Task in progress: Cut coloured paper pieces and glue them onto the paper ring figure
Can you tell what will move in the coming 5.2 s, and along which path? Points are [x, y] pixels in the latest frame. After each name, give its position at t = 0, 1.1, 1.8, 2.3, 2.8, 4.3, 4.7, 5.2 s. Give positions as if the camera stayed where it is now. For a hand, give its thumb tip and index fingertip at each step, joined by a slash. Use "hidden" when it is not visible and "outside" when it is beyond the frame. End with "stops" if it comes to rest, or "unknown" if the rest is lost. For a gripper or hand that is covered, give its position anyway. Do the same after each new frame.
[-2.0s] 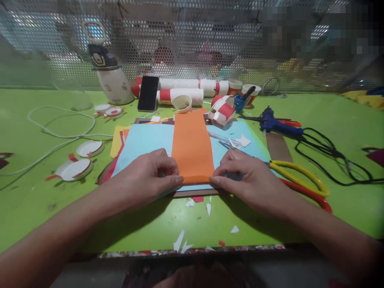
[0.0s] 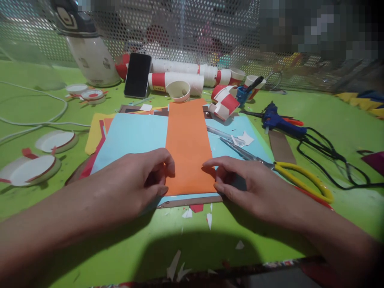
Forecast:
left hand: [166, 186]/[169, 179] [168, 190]/[164, 193] [165, 189]/[157, 199] [165, 188]/[157, 199] [164, 188]/[156, 198] [171, 208]/[182, 201] [157, 211]/[185, 201] [132, 216]/[165, 206]
right hand: [220, 181]/[204, 172] [218, 181]/[202, 176] [221, 182]/[204, 178] [221, 184]/[203, 180] [219, 184]/[203, 179] [220, 201]/[191, 199] [244, 198]/[204, 198] [252, 200]/[216, 195]

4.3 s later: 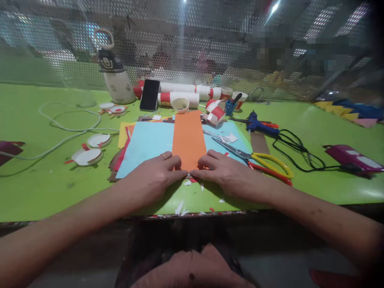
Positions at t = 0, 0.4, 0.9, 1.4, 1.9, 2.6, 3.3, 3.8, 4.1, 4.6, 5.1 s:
orange paper sheet: [189, 142] [189, 142] [190, 143] [188, 144] [188, 134] [179, 148] outside [151, 96] [147, 83] [162, 88] [161, 91]
scissors with red and yellow handles: [252, 159] [252, 159] [252, 159] [252, 159] [252, 159] [252, 159] [251, 162] [233, 167] [214, 155] [212, 145] [213, 149]
left hand: [177, 177]/[184, 177] [168, 179]/[186, 175] [152, 181]/[173, 177] [165, 176]/[172, 177] [160, 177]/[161, 180] [178, 167]/[183, 176] outside [157, 105]/[155, 106] [156, 93]/[152, 93] [171, 96]/[174, 96] [170, 95]/[175, 96]
right hand: [209, 175]/[190, 174] [226, 174]/[199, 174] [233, 176]/[208, 173] [208, 177]/[203, 177] [207, 162]/[204, 166] [234, 164]/[227, 161] [262, 165]/[251, 154] [233, 186]/[226, 178] [217, 163]/[204, 164] [211, 149]/[198, 149] [212, 153]/[198, 149]

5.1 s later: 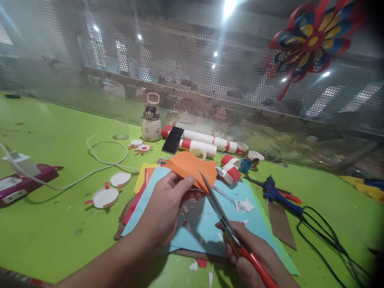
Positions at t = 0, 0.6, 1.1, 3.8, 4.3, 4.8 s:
orange paper sheet: [192, 169] [195, 169] [195, 170] [194, 171] [194, 171] [201, 180]
left hand: [199, 177]/[202, 174] [200, 180]/[200, 181] [199, 180]/[202, 179] [198, 181]/[204, 178] [193, 176]/[202, 178] [198, 183]/[207, 185]
right hand: [234, 259]/[214, 228] [240, 268]/[220, 227] [241, 266]/[217, 230] unknown

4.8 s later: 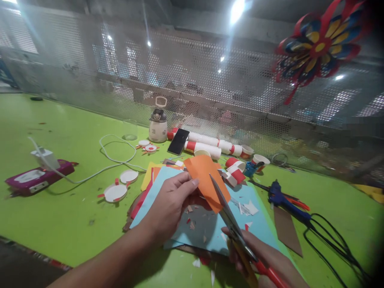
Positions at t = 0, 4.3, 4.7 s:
orange paper sheet: [206, 178] [215, 189] [224, 193]
left hand: [202, 180]/[211, 183] [203, 183]/[211, 194] [196, 181]/[199, 188]

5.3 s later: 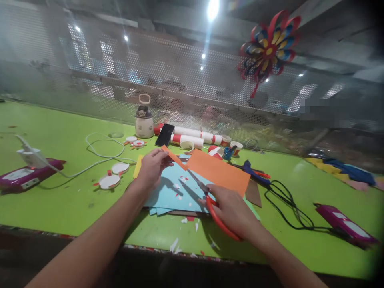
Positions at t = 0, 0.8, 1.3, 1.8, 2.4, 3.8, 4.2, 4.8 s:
orange paper sheet: [218, 173] [213, 174] [239, 132] [144, 245] [131, 261] [139, 214] [153, 198] [179, 213]
narrow orange paper strip: [175, 158] [173, 165] hidden hidden hidden hidden hidden hidden
scissors with red and yellow handles: [209, 198] [219, 205] stops
light blue paper sheet: [186, 190] [186, 190] [186, 190] [186, 190] [191, 183] [198, 180] [197, 182] [188, 184]
left hand: [171, 154]/[169, 156] [179, 170]/[181, 167] [154, 204]/[159, 203] [158, 189]/[155, 192] [157, 181]/[156, 185] [170, 163]/[167, 169] [169, 165]/[166, 172] [156, 188]/[151, 192]
right hand: [204, 199]/[205, 196] [225, 168]/[226, 162] [259, 159]/[258, 155] [207, 257]/[195, 258] [181, 246]/[170, 245] [168, 225]/[166, 227] [179, 225]/[175, 228] [186, 225]/[190, 224]

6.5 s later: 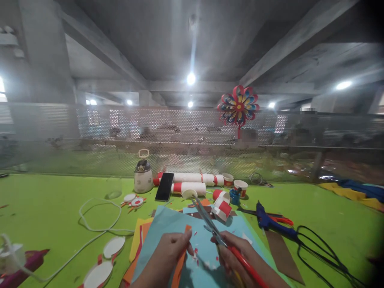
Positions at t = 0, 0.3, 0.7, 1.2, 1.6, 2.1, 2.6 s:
narrow orange paper strip: [181, 258] outside outside [197, 281] [205, 268] [205, 273] [211, 255]
scissors with red and yellow handles: [223, 242] [218, 243] [215, 249] [224, 244] [229, 238] [231, 236] [234, 234]
left hand: [191, 229]/[192, 258] [214, 268]/outside [215, 279]/outside [198, 249]/outside [205, 279]/outside [206, 274]/outside [197, 244]/[195, 259]
right hand: [219, 245]/[212, 248] [210, 258]/[207, 244] [208, 265]/[202, 251] [214, 254]/[211, 239] [219, 244]/[216, 233] [223, 234]/[219, 233] [224, 245]/[220, 226]

